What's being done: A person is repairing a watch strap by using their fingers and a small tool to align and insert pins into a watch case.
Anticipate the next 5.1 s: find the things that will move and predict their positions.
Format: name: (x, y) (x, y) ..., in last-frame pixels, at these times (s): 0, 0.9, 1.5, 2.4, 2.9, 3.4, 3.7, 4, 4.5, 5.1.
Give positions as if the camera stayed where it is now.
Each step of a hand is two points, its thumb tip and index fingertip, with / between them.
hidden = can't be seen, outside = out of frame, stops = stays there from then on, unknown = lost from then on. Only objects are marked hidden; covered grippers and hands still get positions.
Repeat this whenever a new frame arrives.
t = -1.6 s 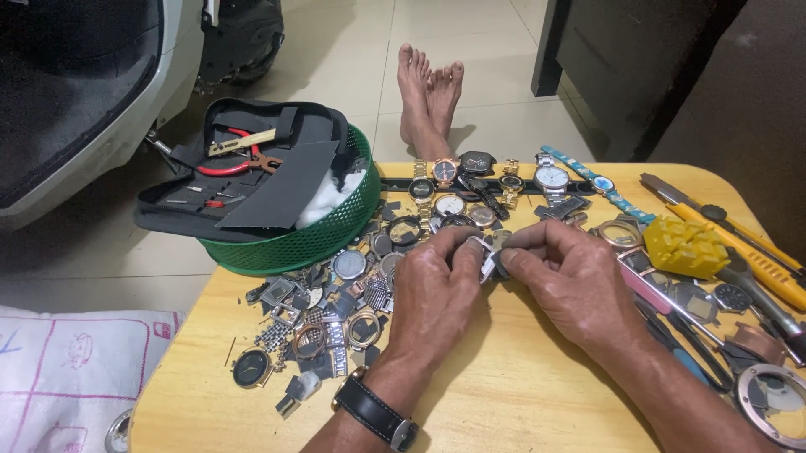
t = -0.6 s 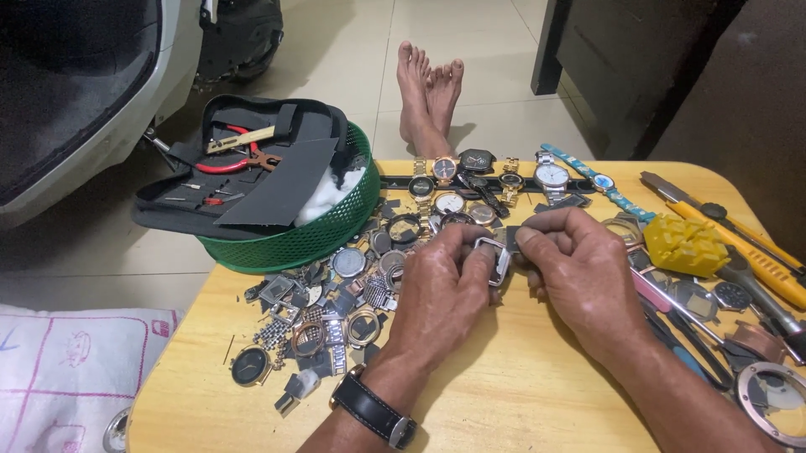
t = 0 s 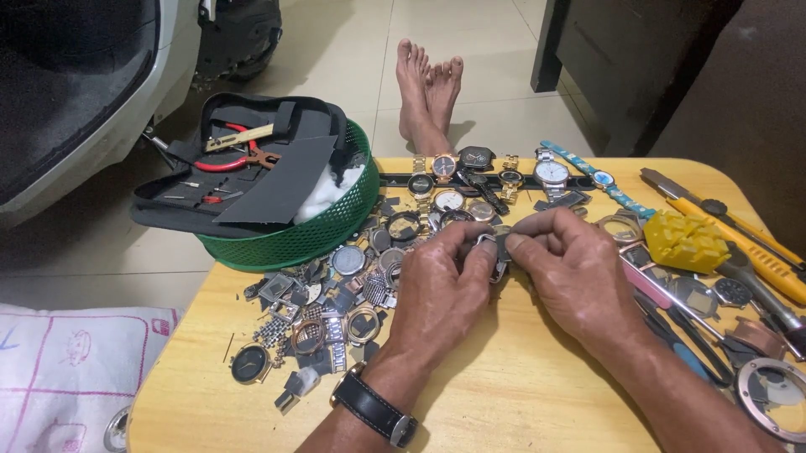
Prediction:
square silver watch case: (489, 255) (484, 244) (480, 240) (486, 242) (484, 231) (490, 229) (489, 245) (488, 243) (485, 250) (486, 249)
left hand: (488, 253)/(492, 232) (489, 269)/(485, 212) (478, 271)/(471, 206) (477, 244)/(479, 221) (480, 235)/(476, 205) (471, 236)/(462, 202) (469, 248)/(482, 213) (470, 239)/(479, 217) (470, 240)/(478, 225) (472, 238)/(481, 225)
right hand: (516, 248)/(516, 240) (520, 246)/(523, 235) (514, 250)/(516, 240) (532, 241)/(530, 224) (511, 255)/(512, 224) (519, 243)/(514, 223) (523, 245)/(512, 224) (528, 242)/(517, 219) (519, 255)/(521, 235) (517, 251)/(522, 233)

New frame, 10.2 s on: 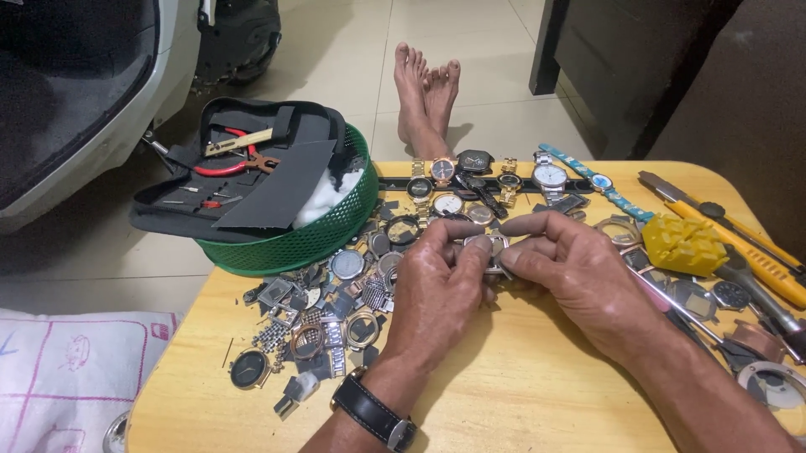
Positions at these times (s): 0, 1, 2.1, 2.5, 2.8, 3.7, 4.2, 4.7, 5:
small grey sandpaper piece: (502, 263) (507, 247) (508, 264) (506, 263) (505, 254) (514, 246) (512, 251) (511, 255) (517, 245)
left hand: (480, 243)/(482, 232) (481, 239)/(494, 238) (485, 247)/(491, 240) (485, 246)/(491, 238) (486, 248)/(493, 241) (494, 247)/(489, 251) (486, 244)/(486, 208) (494, 251)/(495, 229) (500, 255)/(500, 234)
right hand: (508, 255)/(508, 229) (518, 248)/(510, 234) (517, 260)/(509, 227) (515, 260)/(511, 224) (516, 251)/(516, 223) (525, 242)/(525, 221) (521, 249)/(513, 226) (523, 251)/(517, 224) (524, 246)/(522, 222)

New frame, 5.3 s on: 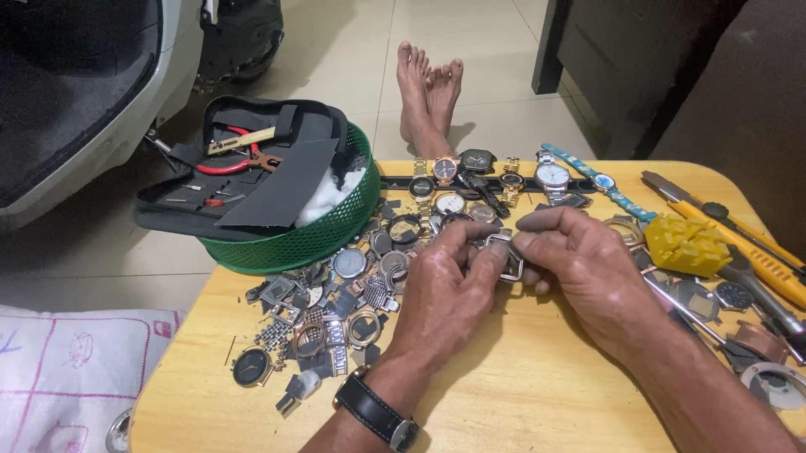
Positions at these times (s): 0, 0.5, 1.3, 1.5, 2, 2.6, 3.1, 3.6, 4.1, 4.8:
square silver watch case: (504, 257) (502, 256) (504, 255) (500, 252) (500, 243) (509, 238) (489, 248) (494, 254) (494, 260) (498, 263)
small grey sandpaper piece: (515, 248) (516, 248) (516, 243) (516, 243) (514, 234) (524, 232) (500, 266) (498, 266) (497, 275) (505, 250)
left hand: (499, 254)/(502, 234) (496, 254)/(499, 229) (500, 252)/(501, 233) (495, 249)/(493, 226) (493, 257)/(495, 228) (503, 260)/(495, 233) (468, 240)/(490, 222) (484, 246)/(492, 223) (479, 243)/(490, 233) (485, 245)/(496, 239)
right hand: (525, 245)/(521, 224) (531, 244)/(520, 224) (529, 240)/(528, 215) (528, 242)/(524, 219) (528, 235)/(519, 228) (535, 233)/(529, 227) (512, 263)/(506, 245) (510, 261)/(498, 235) (505, 278)/(498, 248) (517, 249)/(511, 255)

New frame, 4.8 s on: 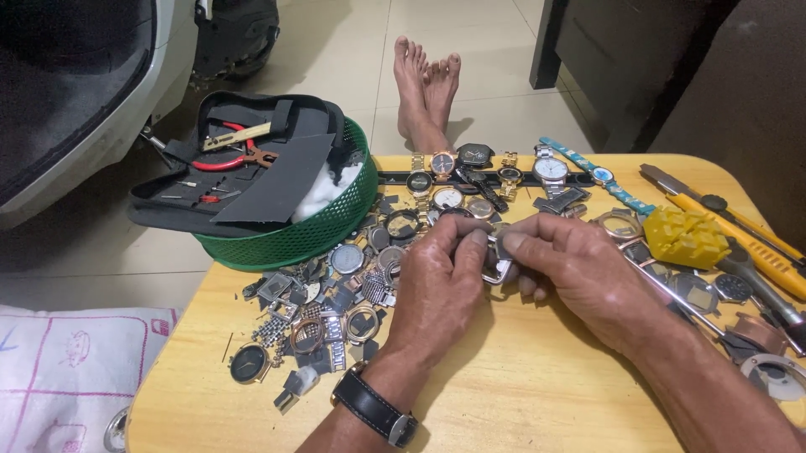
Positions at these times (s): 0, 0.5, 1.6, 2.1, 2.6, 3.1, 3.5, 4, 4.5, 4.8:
square silver watch case: (496, 259) (495, 258) (480, 251) (487, 251) (489, 255) (491, 254) (488, 252) (498, 261) (499, 258) (495, 254)
small grey sandpaper piece: (502, 247) (493, 270) (499, 259) (498, 266) (500, 263) (500, 256) (501, 257) (503, 249) (506, 247) (500, 243)
left hand: (482, 241)/(494, 235) (480, 242)/(494, 236) (477, 241)/(483, 218) (480, 238)/(495, 232) (486, 242)/(499, 232) (484, 242)/(497, 232) (483, 240)/(491, 229) (492, 249)/(501, 244) (481, 242)/(489, 215) (485, 235)/(481, 210)
right hand: (515, 246)/(509, 252) (502, 274)/(498, 250) (508, 258)/(503, 226) (506, 265)/(497, 228) (510, 265)/(504, 225) (512, 251)/(508, 226) (512, 254)/(504, 228) (515, 249)/(511, 227) (516, 248)/(508, 239) (518, 251)/(509, 240)

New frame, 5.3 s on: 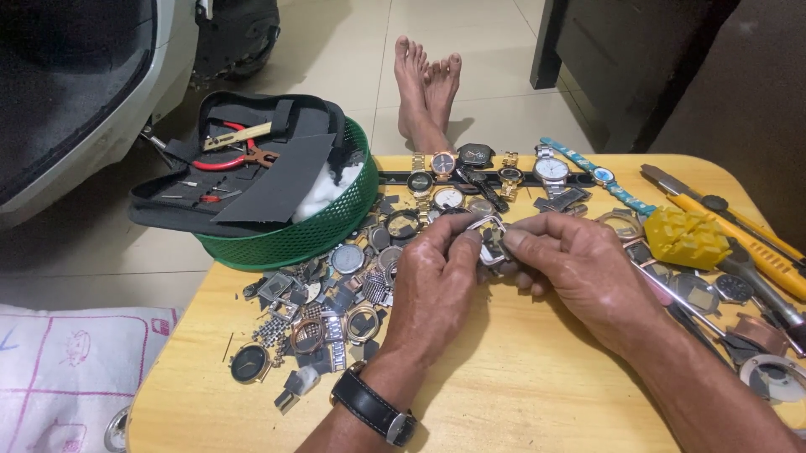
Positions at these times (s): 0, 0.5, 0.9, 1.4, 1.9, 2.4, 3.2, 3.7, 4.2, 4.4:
square silver watch case: (489, 242) (484, 246) (488, 252) (492, 258) (491, 259) (494, 256) (493, 255) (490, 245) (488, 238) (490, 237)
small grey sandpaper piece: (506, 244) (515, 242) (498, 250) (504, 254) (500, 266) (499, 262) (501, 266) (501, 262) stops
left hand: (474, 239)/(482, 219) (474, 236)/(486, 216) (476, 240)/(491, 223) (486, 245)/(498, 230) (482, 246)/(492, 228) (482, 242)/(496, 227) (481, 242)/(496, 227) (480, 238)/(482, 223) (482, 240)/(479, 211) (484, 243)/(479, 212)
right hand: (518, 245)/(511, 242) (528, 239)/(516, 225) (512, 250)/(505, 229) (512, 254)/(513, 225) (508, 268)/(512, 223) (511, 257)/(509, 223) (510, 261)/(507, 224) (512, 257)/(506, 227) (509, 251)/(504, 217) (516, 252)/(510, 221)

